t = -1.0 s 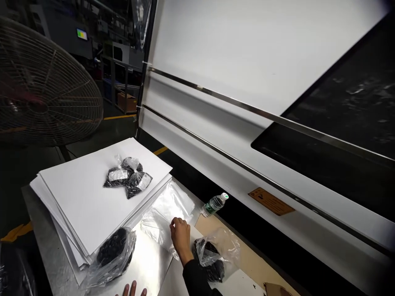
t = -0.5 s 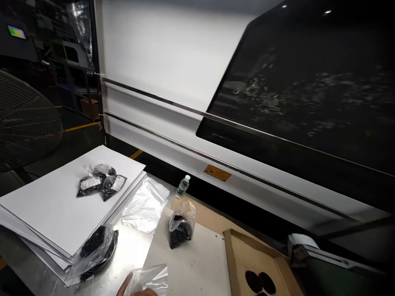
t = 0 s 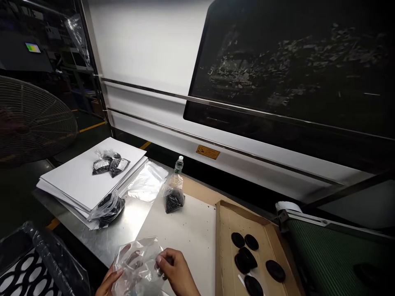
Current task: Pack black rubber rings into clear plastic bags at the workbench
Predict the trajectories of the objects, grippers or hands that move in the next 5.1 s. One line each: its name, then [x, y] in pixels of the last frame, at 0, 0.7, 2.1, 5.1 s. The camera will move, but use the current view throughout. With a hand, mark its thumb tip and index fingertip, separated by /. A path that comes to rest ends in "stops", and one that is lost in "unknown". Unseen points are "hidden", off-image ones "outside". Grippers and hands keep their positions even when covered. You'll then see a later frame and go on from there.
clear plastic bag: [139, 267] outside outside [111, 219]
left hand: [121, 267]/[129, 254] [184, 283]/[184, 294] [179, 290]/outside [102, 214]/[109, 210]
right hand: [159, 257]/[160, 264] outside outside/[186, 292] [108, 202]/[107, 199]

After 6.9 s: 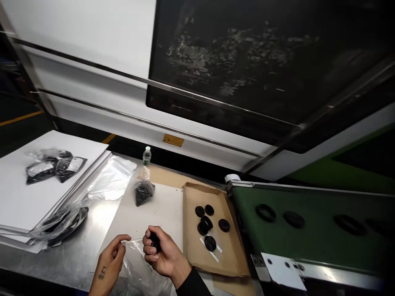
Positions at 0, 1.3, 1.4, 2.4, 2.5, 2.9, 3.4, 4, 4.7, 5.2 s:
clear plastic bag: [142, 270] [201, 228] [200, 227] [142, 248] [153, 248] [173, 257] [205, 270] [207, 264] [120, 272] [119, 269]
handful of small black rubber rings: [155, 241] [189, 214] [186, 214] hidden hidden [178, 239] [202, 256] [198, 252] [157, 241] [127, 234]
left hand: [127, 239]/[129, 235] [169, 218]/[174, 214] [167, 217]/[171, 214] [121, 223]/[126, 215] unknown
right hand: [151, 226]/[149, 234] [178, 207]/[180, 219] [175, 208]/[178, 219] [129, 220]/[136, 226] [137, 230]/[146, 236] [170, 233]/[170, 243] [196, 251]/[195, 259] [190, 250]/[191, 263] [107, 241]/[111, 249] [116, 229]/[120, 241]

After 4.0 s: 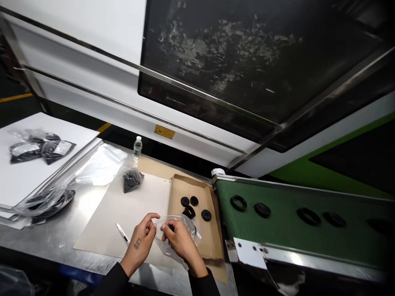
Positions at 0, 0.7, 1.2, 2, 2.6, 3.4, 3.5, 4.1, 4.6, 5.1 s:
clear plastic bag: [178, 237] [95, 239] [95, 237] [124, 242] [119, 241] [158, 230] [155, 234] [124, 227] [121, 244] [116, 249]
handful of small black rubber rings: [171, 228] [134, 217] [107, 209] [129, 210] [128, 214] [159, 228] hidden hidden hidden [134, 220]
left hand: [156, 222]/[159, 218] [71, 223]/[83, 218] [82, 212]/[91, 206] [105, 211]/[114, 208] [108, 214]/[116, 210] [139, 219]/[143, 217] [136, 218]/[142, 215] [108, 213]/[117, 208] [104, 214]/[113, 209] [103, 217]/[112, 211]
right hand: [164, 225]/[164, 237] [86, 214]/[90, 222] [97, 204]/[99, 215] [118, 205]/[118, 216] [130, 195]/[123, 204] [151, 220]/[149, 232] [152, 215]/[148, 229] [122, 208]/[124, 218] [120, 207]/[121, 220] [130, 205]/[125, 206]

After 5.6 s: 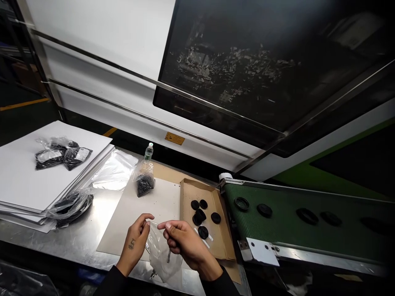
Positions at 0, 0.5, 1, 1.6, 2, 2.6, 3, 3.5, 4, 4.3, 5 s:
clear plastic bag: [163, 255] [149, 259] [186, 268] [184, 258] [175, 256] [171, 247] [172, 251] [167, 253] [167, 258] [166, 260] [164, 254]
handful of small black rubber rings: hidden hidden hidden hidden hidden [178, 250] [177, 252] [176, 254] [171, 250] [169, 247] [163, 241]
left hand: [150, 220]/[153, 216] [141, 239]/[144, 236] [174, 239]/[175, 246] [176, 233]/[175, 239] [163, 226]/[163, 233] [162, 227]/[162, 234] [161, 228]/[161, 236] [159, 230]/[160, 238] stops
right hand: [166, 223]/[161, 228] [148, 236]/[146, 236] [176, 249]/[172, 246] [186, 240]/[179, 236] [174, 226]/[170, 227] [175, 235]/[166, 235] [172, 231]/[167, 240] [169, 240]/[165, 236] [169, 234]/[164, 239] [168, 241]/[167, 236] [169, 234]/[164, 241]

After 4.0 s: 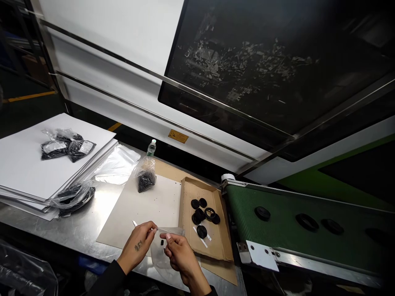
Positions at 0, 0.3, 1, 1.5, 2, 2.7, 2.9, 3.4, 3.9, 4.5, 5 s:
clear plastic bag: [164, 253] [164, 256] [162, 250] [164, 255] [162, 255] [158, 251] [157, 250] [157, 250] [159, 253] stops
handful of small black rubber rings: [169, 246] [167, 243] [161, 237] [172, 256] [169, 251] [165, 242] [157, 236] [158, 241] [159, 242] [159, 242] [163, 240]
left hand: [158, 226]/[159, 235] [157, 227]/[158, 236] [157, 225]/[158, 234] [156, 227]/[158, 234] [155, 229]/[157, 236] [151, 227]/[153, 234] stops
right hand: [168, 230]/[162, 235] [166, 237]/[165, 232] [168, 230]/[162, 237] [165, 237]/[161, 234] [168, 238]/[161, 234] [169, 227]/[160, 232] [168, 227]/[160, 231] [164, 231]/[159, 235] [166, 232]/[161, 238] [163, 244]/[160, 232] [164, 234]/[161, 234]

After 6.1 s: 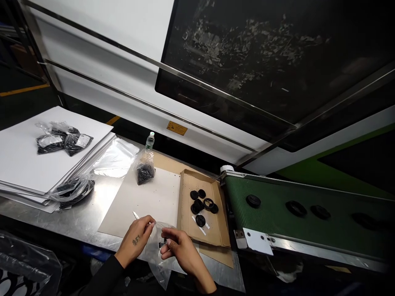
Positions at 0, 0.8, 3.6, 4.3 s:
clear plastic bag: [160, 251] [149, 225] [70, 221] [121, 213]
left hand: [155, 221]/[156, 229] [140, 212]/[143, 217] [62, 209]/[71, 217] [120, 195]/[123, 196]
right hand: [166, 238]/[164, 230] [161, 226]/[158, 208] [78, 163]/[82, 164] [129, 198]/[128, 201]

